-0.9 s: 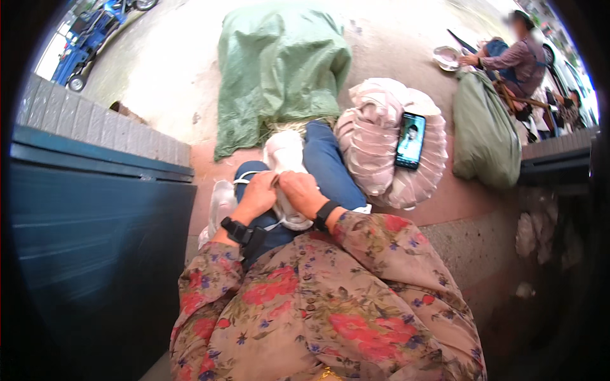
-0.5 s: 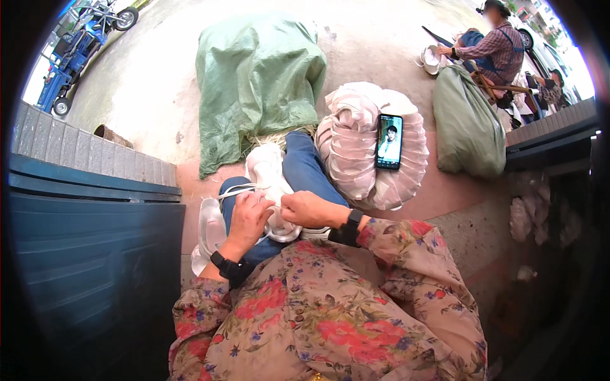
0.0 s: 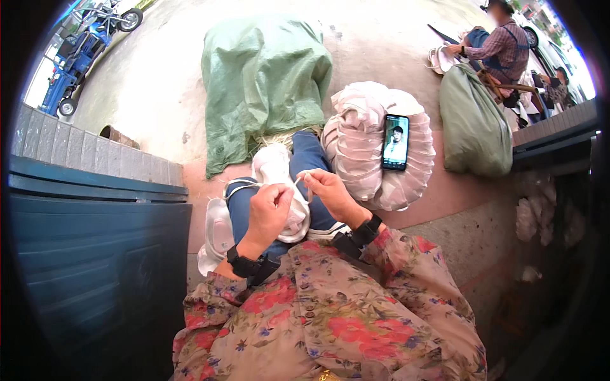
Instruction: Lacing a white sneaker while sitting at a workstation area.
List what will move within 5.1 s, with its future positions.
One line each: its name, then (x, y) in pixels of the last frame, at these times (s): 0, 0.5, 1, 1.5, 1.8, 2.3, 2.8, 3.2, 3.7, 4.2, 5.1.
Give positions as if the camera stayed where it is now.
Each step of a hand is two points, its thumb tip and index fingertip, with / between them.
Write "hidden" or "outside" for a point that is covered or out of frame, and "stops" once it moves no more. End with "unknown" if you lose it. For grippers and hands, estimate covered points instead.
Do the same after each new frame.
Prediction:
white shoelace: (297, 179) (263, 187) (281, 183) (367, 103) (375, 108) (386, 106) (384, 101) (356, 146) (304, 180) (310, 172) (297, 177)
left hand: (290, 192)/(289, 189) (284, 198)/(284, 198) (258, 176)/(263, 172) (267, 184)/(266, 182) (268, 182)/(270, 180) (284, 175)/(286, 169) (295, 168)/(296, 160) (254, 169)/(255, 174) (269, 187)/(267, 188) (271, 182)/(268, 184) (273, 184)/(275, 186)
right hand: (306, 176)/(297, 180) (287, 193)/(281, 192) (290, 157)/(282, 164) (536, 36)/(531, 33) (553, 59)/(547, 57) (556, 56)/(549, 55) (549, 57)/(540, 57) (475, 4)/(453, 14) (311, 196)/(313, 195) (310, 212)/(314, 211) (303, 227)/(301, 222)

